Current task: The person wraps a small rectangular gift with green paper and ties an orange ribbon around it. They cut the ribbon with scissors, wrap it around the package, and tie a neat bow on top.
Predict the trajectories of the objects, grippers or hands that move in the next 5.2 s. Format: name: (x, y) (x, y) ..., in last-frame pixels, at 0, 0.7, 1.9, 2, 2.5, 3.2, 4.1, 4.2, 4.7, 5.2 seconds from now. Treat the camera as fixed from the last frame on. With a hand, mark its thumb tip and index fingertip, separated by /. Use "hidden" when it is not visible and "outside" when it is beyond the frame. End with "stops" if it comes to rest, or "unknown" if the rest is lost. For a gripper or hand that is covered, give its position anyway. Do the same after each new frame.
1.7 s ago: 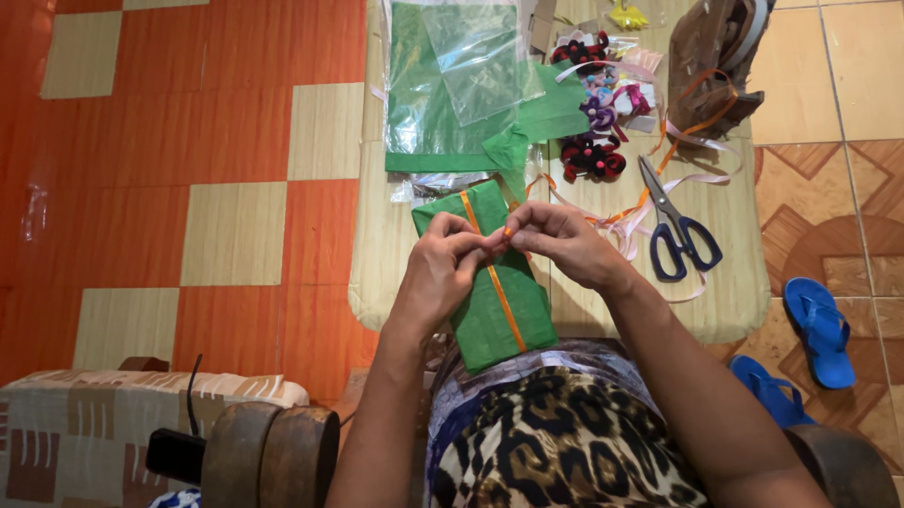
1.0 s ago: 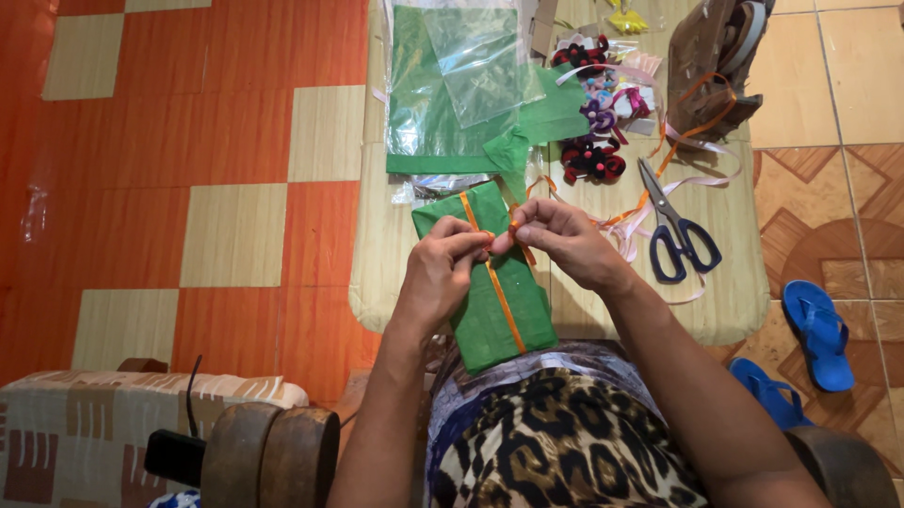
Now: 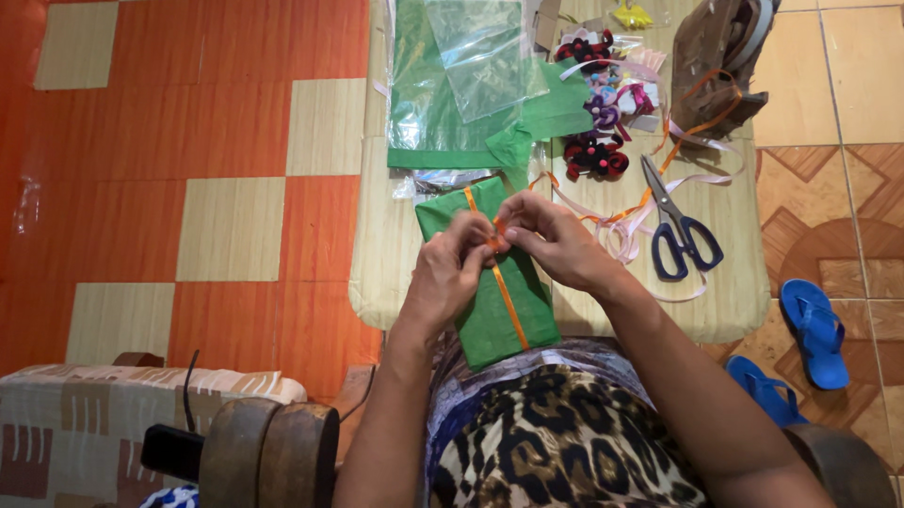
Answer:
left hand: (488, 245)/(486, 228) (494, 243)/(495, 239) (492, 229)/(490, 227) (492, 229)/(490, 225) (492, 232)/(492, 223) (492, 225)/(492, 225) (490, 236)/(488, 233) (488, 239)/(488, 235) (489, 244)/(490, 239) (488, 247)/(488, 242)

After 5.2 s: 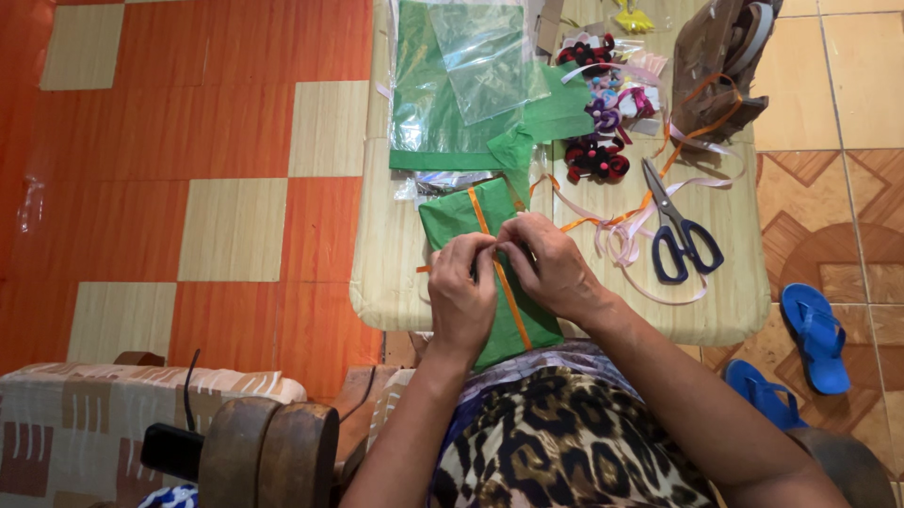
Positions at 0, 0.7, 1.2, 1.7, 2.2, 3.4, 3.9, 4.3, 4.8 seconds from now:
left hand: (489, 247)/(489, 242) (481, 236)/(476, 236) (465, 231)/(462, 234) (467, 234)/(462, 235) (464, 232)/(461, 236) (421, 243)/(418, 232) (468, 322)/(470, 314) (442, 328)/(437, 324) (499, 254)/(491, 246)
right hand: (504, 246)/(506, 235) (510, 251)/(508, 238) (547, 234)/(549, 223) (539, 243)/(540, 218) (522, 245)/(531, 240) (528, 307)/(536, 294) (561, 263)/(565, 259) (556, 263)/(563, 261) (518, 289)/(533, 275)

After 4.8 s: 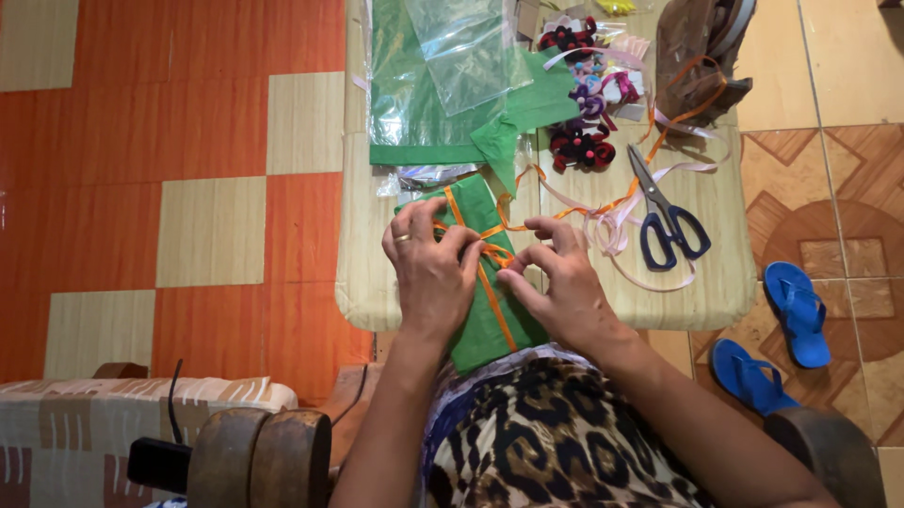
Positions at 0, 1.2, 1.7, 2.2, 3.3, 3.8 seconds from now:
left hand: (482, 246)/(474, 239) (483, 236)/(470, 237) (420, 233)/(414, 203) (415, 258)/(416, 246) (423, 220)/(415, 211) (442, 218)/(437, 210)
right hand: (502, 282)/(518, 267) (514, 292)/(525, 288) (517, 257)/(540, 221) (471, 243)/(475, 231) (504, 252)/(515, 231) (504, 249)/(513, 243)

